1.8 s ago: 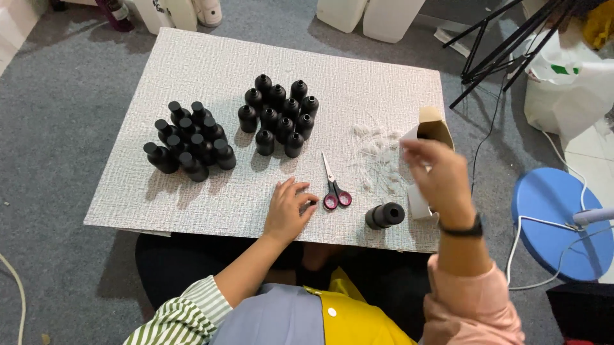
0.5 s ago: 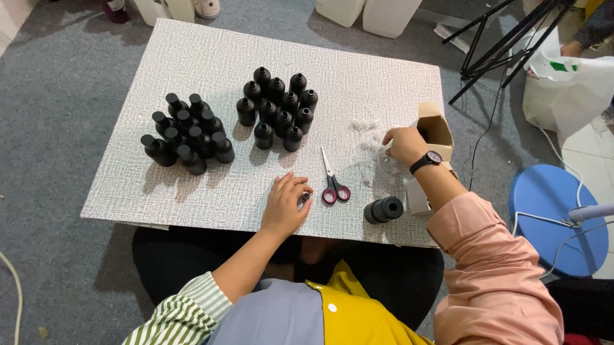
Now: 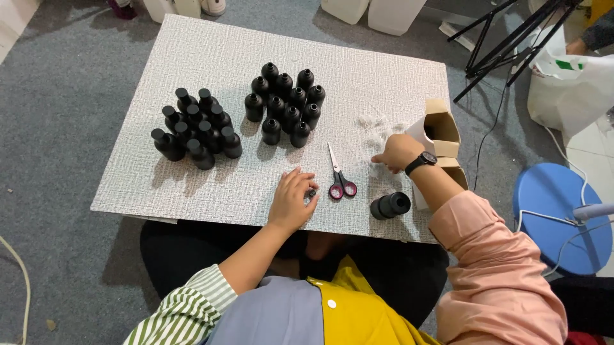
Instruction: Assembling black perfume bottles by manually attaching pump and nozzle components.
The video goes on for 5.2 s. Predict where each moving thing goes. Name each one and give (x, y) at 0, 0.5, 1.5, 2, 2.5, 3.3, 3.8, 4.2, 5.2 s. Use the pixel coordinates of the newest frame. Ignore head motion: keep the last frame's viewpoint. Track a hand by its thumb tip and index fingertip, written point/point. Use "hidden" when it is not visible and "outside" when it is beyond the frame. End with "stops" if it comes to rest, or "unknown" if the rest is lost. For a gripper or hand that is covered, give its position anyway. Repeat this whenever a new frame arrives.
scissors with black and pink handles: (338, 175) (338, 175) (338, 175) (338, 175) (338, 175) (337, 178) (346, 188) (348, 193) (331, 199)
white spray pump with dip tube: hidden (393, 158) (404, 149) (421, 174) (312, 205) (280, 174) (272, 171) (277, 170) (285, 166)
left hand: (319, 196)/(315, 190) (322, 176)/(324, 166) (369, 160)/(355, 147) (336, 149)/(348, 153) (309, 204)/(312, 200) (279, 193)/(287, 179) (277, 182)/(281, 184) (278, 178)/(286, 170) (285, 174)/(288, 167)
right hand: (378, 158)/(392, 167) (390, 155)/(392, 161) (404, 146)/(405, 151) (400, 159)/(394, 158) (348, 188)/(343, 176) (338, 193)/(348, 195) (332, 203)/(334, 199) (330, 211)/(336, 208) (319, 226)/(323, 206)

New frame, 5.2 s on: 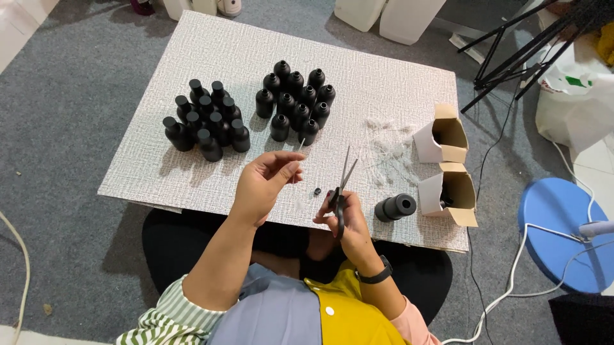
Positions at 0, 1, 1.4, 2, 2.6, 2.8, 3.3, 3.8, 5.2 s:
scissors with black and pink handles: (341, 192) (325, 201) (321, 201) (321, 202) (321, 197) stops
white spray pump with dip tube: (297, 156) (299, 171) (299, 177) (299, 181) (302, 234) (302, 236) (306, 244) (307, 250) (308, 258)
left hand: (297, 164)/(300, 157) (309, 170)/(309, 164) (314, 178)/(309, 170) (314, 173)/(312, 166) (311, 171)/(310, 165) (313, 172)/(310, 168) (314, 175)/(311, 173) (316, 177)/(313, 175) (322, 187)/(315, 188)
right hand: (328, 216)/(332, 199) (313, 228)/(321, 209) (309, 232)/(319, 212) (309, 232)/(321, 212) (308, 230)/(323, 212) (307, 230)/(323, 212) (307, 229)/(322, 212) (307, 225)/(323, 211) (310, 225)/(327, 211)

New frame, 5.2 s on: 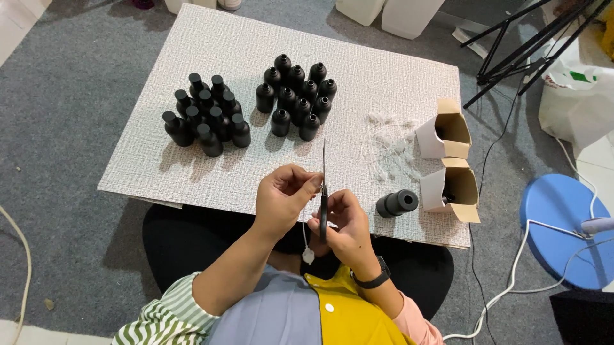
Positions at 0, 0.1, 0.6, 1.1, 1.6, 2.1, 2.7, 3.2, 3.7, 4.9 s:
scissors with black and pink handles: (324, 192) (324, 192) (326, 192) (329, 191) (328, 191) (328, 192) (331, 190) (335, 187) (347, 179) (346, 181)
white spray pump with dip tube: (308, 251) (308, 252) (312, 234) (314, 235) (311, 237) (308, 237) (312, 238) (317, 229) (329, 221) (293, 221)
left hand: (322, 181)/(315, 182) (322, 182)/(314, 182) (323, 185)/(318, 181) (323, 187)/(321, 178) (322, 187)/(319, 180) (322, 187)/(321, 179) (327, 185)/(325, 178) (333, 178)/(332, 172) (344, 170)/(346, 165) (274, 150)/(275, 144)
right hand: (310, 219)/(327, 206) (309, 220)/(327, 207) (310, 219)/(330, 207) (310, 218)/(331, 207) (311, 218)/(333, 209) (311, 217)/(333, 210) (314, 213)/(333, 211) (320, 201)/(334, 206) (336, 188)/(345, 200) (345, 196)/(358, 201)

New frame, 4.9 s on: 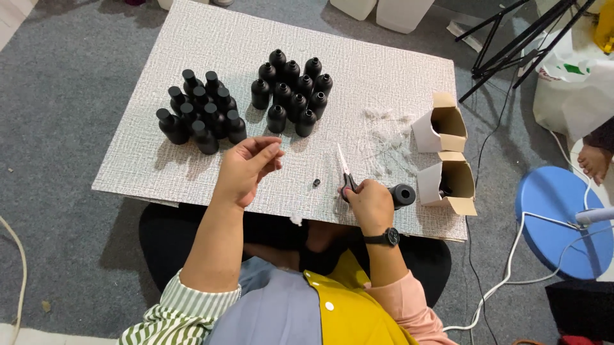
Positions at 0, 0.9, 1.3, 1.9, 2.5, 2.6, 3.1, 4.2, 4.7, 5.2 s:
white spray pump with dip tube: (296, 217) (334, 189) (355, 172) (361, 183) (390, 174) (394, 174) (394, 187) (354, 186) (352, 178) (328, 179)
black perfume bottle: (276, 118) (276, 118) (276, 118) (279, 116) (280, 156) (279, 159) (280, 174) (283, 180) (281, 180) (290, 185)
left hand: (275, 146)/(277, 140) (291, 149)/(291, 145) (276, 119)/(268, 104) (291, 121)/(274, 108) (298, 170)/(287, 141) (298, 176)/(289, 146) (298, 191)/(294, 156) (300, 199)/(301, 163) (299, 200)/(299, 164) (307, 204)/(309, 167)
right hand: (346, 191)/(359, 197) (337, 193)/(336, 185) (350, 171)/(352, 166) (354, 179)/(349, 171) (391, 181)/(399, 170) (398, 182)/(407, 173) (398, 189)/(403, 183) (364, 181)/(356, 181) (357, 177)/(350, 177) (336, 179)/(327, 178)

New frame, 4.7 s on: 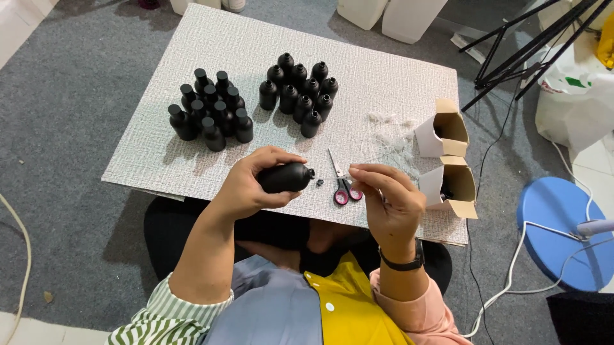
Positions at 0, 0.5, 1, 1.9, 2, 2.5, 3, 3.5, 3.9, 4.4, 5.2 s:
white spray pump with dip tube: (353, 176) (330, 177) (325, 180) (321, 195) (323, 196) (322, 203) (292, 176) (289, 145) (301, 141) (298, 143) (306, 130)
black perfume bottle: (284, 177) (293, 182) (296, 187) (300, 203) (301, 204) (304, 209) (279, 191) (284, 168) (295, 164) (292, 166) (298, 154)
left hand: (301, 198)/(302, 162) (309, 201)/(312, 166) (311, 206)/(313, 173) (303, 210)/(312, 197) (308, 209)/(316, 196) (321, 208)/(321, 204) (287, 169)/(292, 174) (280, 141)/(294, 151) (292, 139)/(306, 146) (288, 140)/(302, 147) (296, 128)/(310, 137)
right hand: (358, 176)/(351, 175) (337, 177)/(328, 175) (335, 181)/(327, 183) (324, 192)/(319, 193) (326, 193)/(321, 187) (322, 207)/(328, 200) (459, 120)/(457, 117) (441, 129)/(442, 134) (442, 130)/(440, 133) (448, 126)/(447, 118) (459, 115)/(455, 109)

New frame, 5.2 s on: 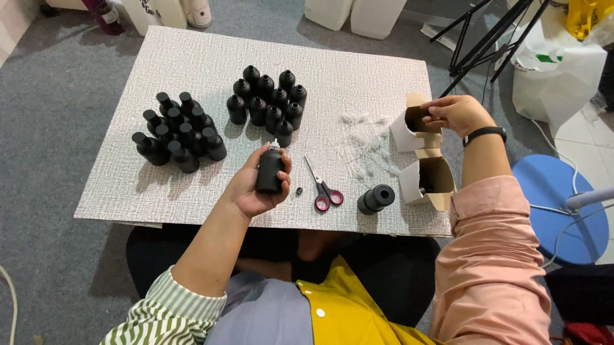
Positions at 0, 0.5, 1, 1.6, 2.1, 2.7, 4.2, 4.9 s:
white spray pump with dip tube: (275, 144) (278, 145) (292, 136) (289, 136) (303, 158) (306, 169) (298, 182) (297, 188)
black perfume bottle: (270, 170) (271, 171) (281, 166) (280, 165) (282, 175) (284, 187) (276, 198) (273, 203)
black collar cap: (425, 112) (418, 103) (363, 143) (343, 149) (326, 156) (319, 163) (307, 179) (306, 184)
left hand: (265, 143)/(280, 150) (267, 142)/(282, 152) (279, 146)/(296, 146) (294, 162)/(288, 139) (302, 188)/(298, 141) (298, 194)/(300, 166) (288, 195)/(293, 178) (288, 199)/(292, 184)
right hand: (432, 109)/(428, 104) (426, 102)/(418, 93) (374, 141)/(360, 130) (353, 143)/(354, 139) (325, 162)/(327, 147) (316, 166)/(312, 158) (314, 184)/(312, 170) (310, 189)/(310, 177)

